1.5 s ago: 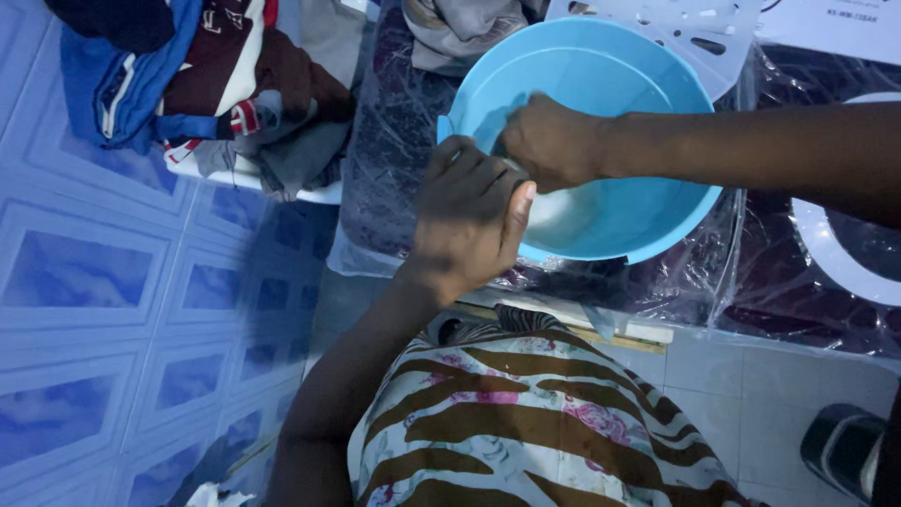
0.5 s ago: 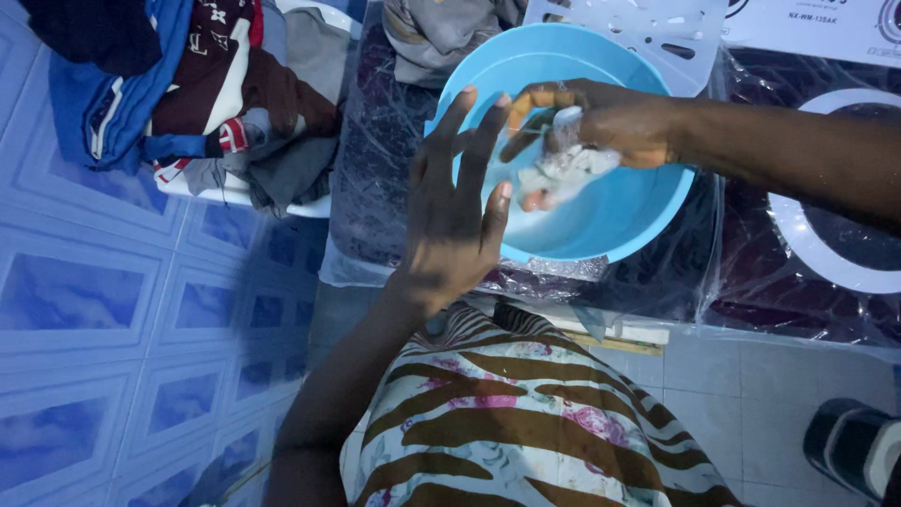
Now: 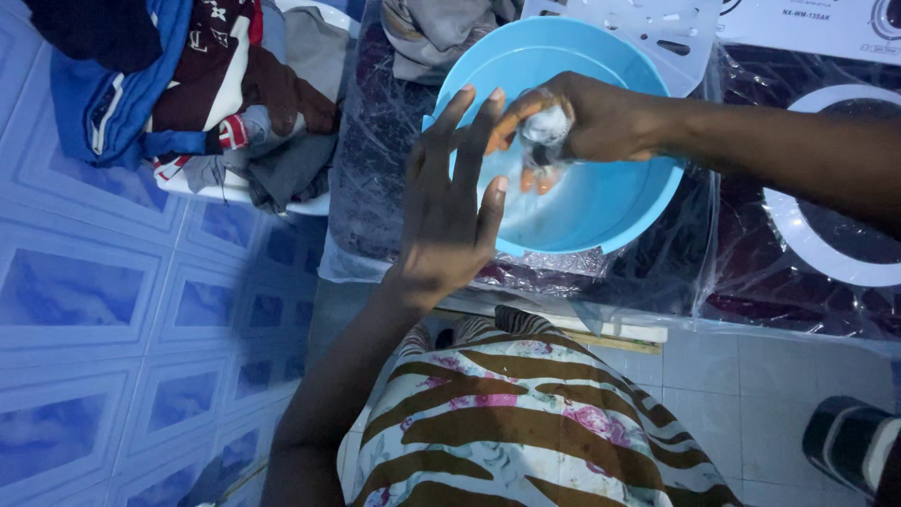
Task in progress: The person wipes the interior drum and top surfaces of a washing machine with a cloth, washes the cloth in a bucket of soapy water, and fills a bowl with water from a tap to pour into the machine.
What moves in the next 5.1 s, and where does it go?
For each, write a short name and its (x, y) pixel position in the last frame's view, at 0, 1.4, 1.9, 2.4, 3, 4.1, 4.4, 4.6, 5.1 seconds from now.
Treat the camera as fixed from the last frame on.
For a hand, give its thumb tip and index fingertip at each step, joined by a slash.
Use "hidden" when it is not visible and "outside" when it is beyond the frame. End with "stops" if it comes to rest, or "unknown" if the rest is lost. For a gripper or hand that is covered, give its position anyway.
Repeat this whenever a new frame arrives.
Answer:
small white cloth: (546, 130) (691, 75) (886, 102) (809, 149) (778, 86) (870, 53) (802, 60) (782, 22) (730, 26)
left hand: (499, 175)/(491, 100) (581, 219)/(595, 165) (813, 286)/(900, 247) (806, 185)/(823, 139) (784, 128)/(799, 88) (776, 101)/(783, 56) (770, 103)/(775, 58) (768, 101)/(769, 58) (768, 100)/(759, 54)
right hand: (521, 168)/(496, 141) (683, 97)/(706, 111) (877, 103)/(877, 101) (807, 170)/(804, 150) (787, 79)/(787, 62) (885, 59)/(877, 33) (821, 73)/(809, 69) (792, 37)/(790, 30) (749, 41)/(740, 28)

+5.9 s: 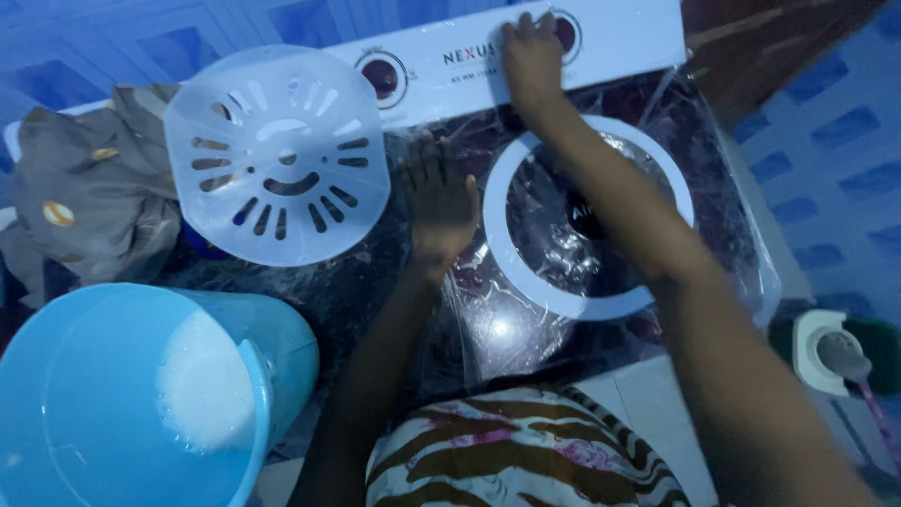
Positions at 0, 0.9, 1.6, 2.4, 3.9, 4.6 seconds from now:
small white cloth: hidden (635, 8) (586, 38) (561, 62) hidden outside
left hand: (471, 180)/(441, 141) (473, 181)/(444, 140) (558, 112)/(534, 64) stops
right hand: (513, 40)/(511, 23) (642, 9)/(631, 5) (590, 34)/(592, 34) (565, 49)/(558, 48) (525, 50)/(510, 15) outside

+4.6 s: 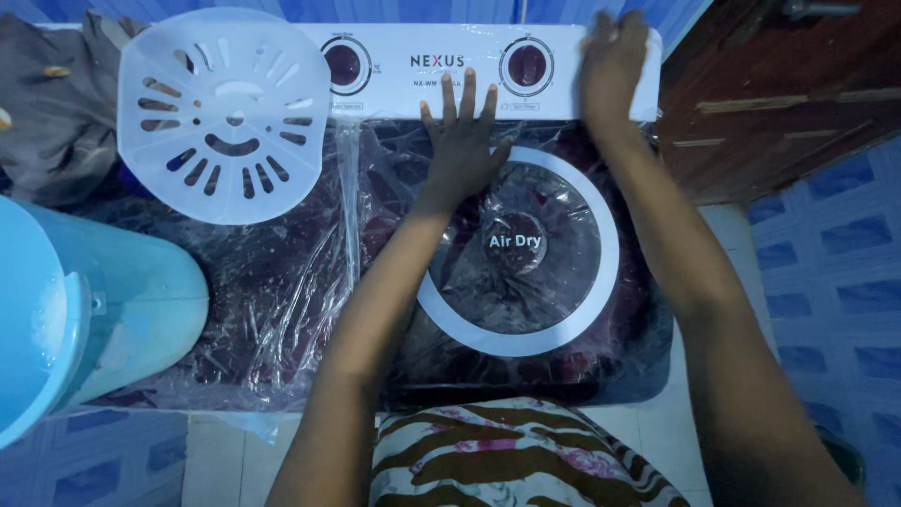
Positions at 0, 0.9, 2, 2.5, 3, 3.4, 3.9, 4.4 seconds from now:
small white cloth: (588, 42) hidden (434, 58) (403, 239) (431, 173) (494, 138) (488, 147) (482, 151)
left hand: (511, 144)/(492, 85) (511, 141)/(491, 83) (388, 165)/(363, 125) (392, 177)/(385, 145) (371, 170)/(371, 164) (378, 180)/(365, 149) (386, 140)/(381, 138) (386, 108)/(378, 96)
right hand: (593, 28)/(612, 7) (615, 55)/(629, 6) (423, 119)/(414, 84) (399, 296)/(385, 263) (423, 218)/(409, 186) (504, 195)/(490, 139) (496, 175)/(475, 139) (495, 191)/(493, 144)

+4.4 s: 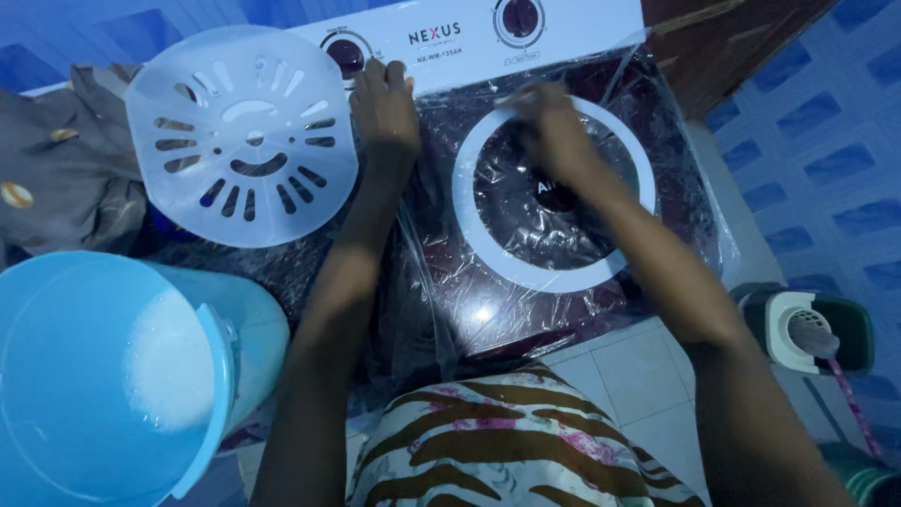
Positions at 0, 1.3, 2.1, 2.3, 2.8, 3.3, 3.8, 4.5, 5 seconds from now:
small white cloth: (510, 101) (652, 125) (569, 224) (496, 211) (438, 187) (606, 253) (572, 285) (679, 222) (646, 110)
left hand: (409, 83)/(399, 73) (523, 139)/(514, 98) (487, 124)/(485, 97) (454, 154)/(453, 128) (395, 167)/(415, 128) (467, 183)/(446, 140) (567, 266)/(569, 220) (580, 284)/(583, 232) (587, 284)/(586, 229)
right hand: (530, 137)/(519, 92) (683, 178)/(657, 135) (587, 299)/(559, 251) (534, 273)/(498, 232) (428, 236)/(417, 214) (598, 292)/(594, 264) (573, 331)/(560, 294) (654, 254)/(655, 219) (646, 134)/(656, 77)

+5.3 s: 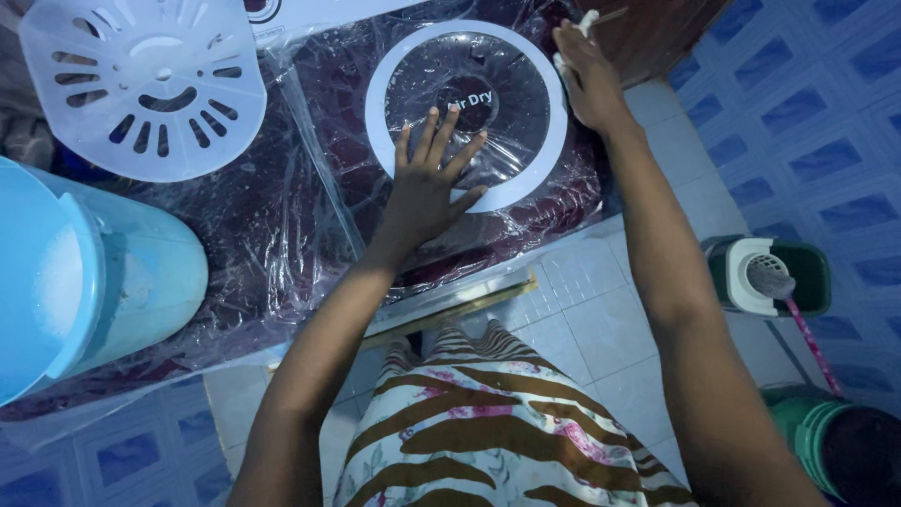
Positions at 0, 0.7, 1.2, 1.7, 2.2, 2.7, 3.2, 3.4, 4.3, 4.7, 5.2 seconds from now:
small white cloth: (574, 37) (556, 179) (438, 231) (616, 158) (575, 189) (535, 219) (535, 199) (594, 165) (723, 201) (457, 192) outside
left hand: (488, 190)/(482, 134) (476, 179)/(488, 136) (459, 167)/(471, 135) (455, 179)/(463, 149) (411, 255)/(425, 216) (419, 289)/(429, 243) (418, 285)/(431, 241) (422, 280)/(433, 238) (527, 235)/(531, 203) (292, 326)/(275, 274) outside
right hand: (562, 74)/(556, 33) (538, 213)/(541, 184) (436, 262)/(431, 246) (592, 195)/(604, 164) (370, 297)/(367, 281) (518, 234)/(534, 206) (536, 223)/(541, 193) (590, 194)/(602, 165) (717, 209)/(727, 185) (470, 197)/(461, 143) outside

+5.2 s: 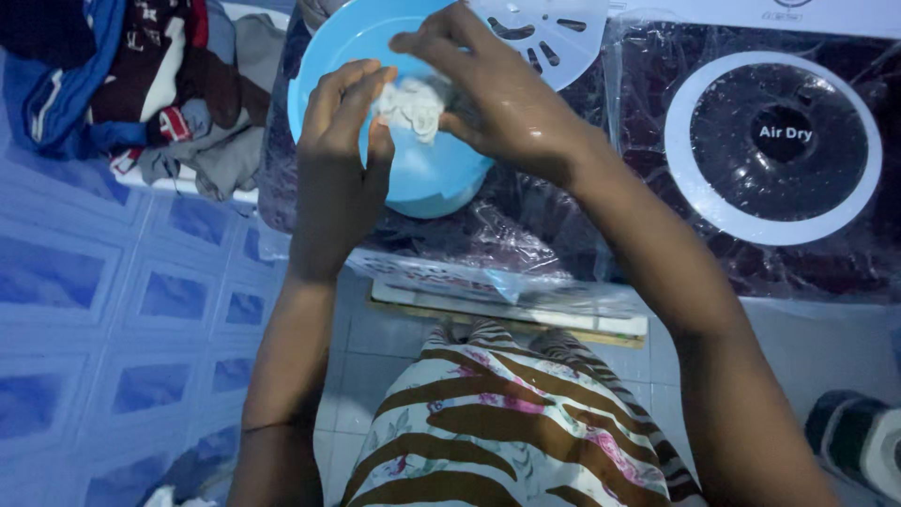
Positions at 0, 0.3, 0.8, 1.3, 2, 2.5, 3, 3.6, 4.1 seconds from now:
small white cloth: (414, 107) (394, 135) hidden hidden hidden hidden hidden hidden hidden
light blue plastic bucket: (397, 106) (397, 106) (415, 95) (407, 58) (447, 100) hidden hidden hidden hidden
left hand: (387, 118)/(389, 74) (373, 109)/(377, 69) (373, 87)/(380, 55) (389, 57)/(388, 3) (733, 314)/(770, 298) outside outside outside outside
right hand: (448, 110)/(405, 38) (464, 85)/(452, 20) (504, 36)/(493, 17) outside (784, 318)/(794, 319) outside outside outside outside

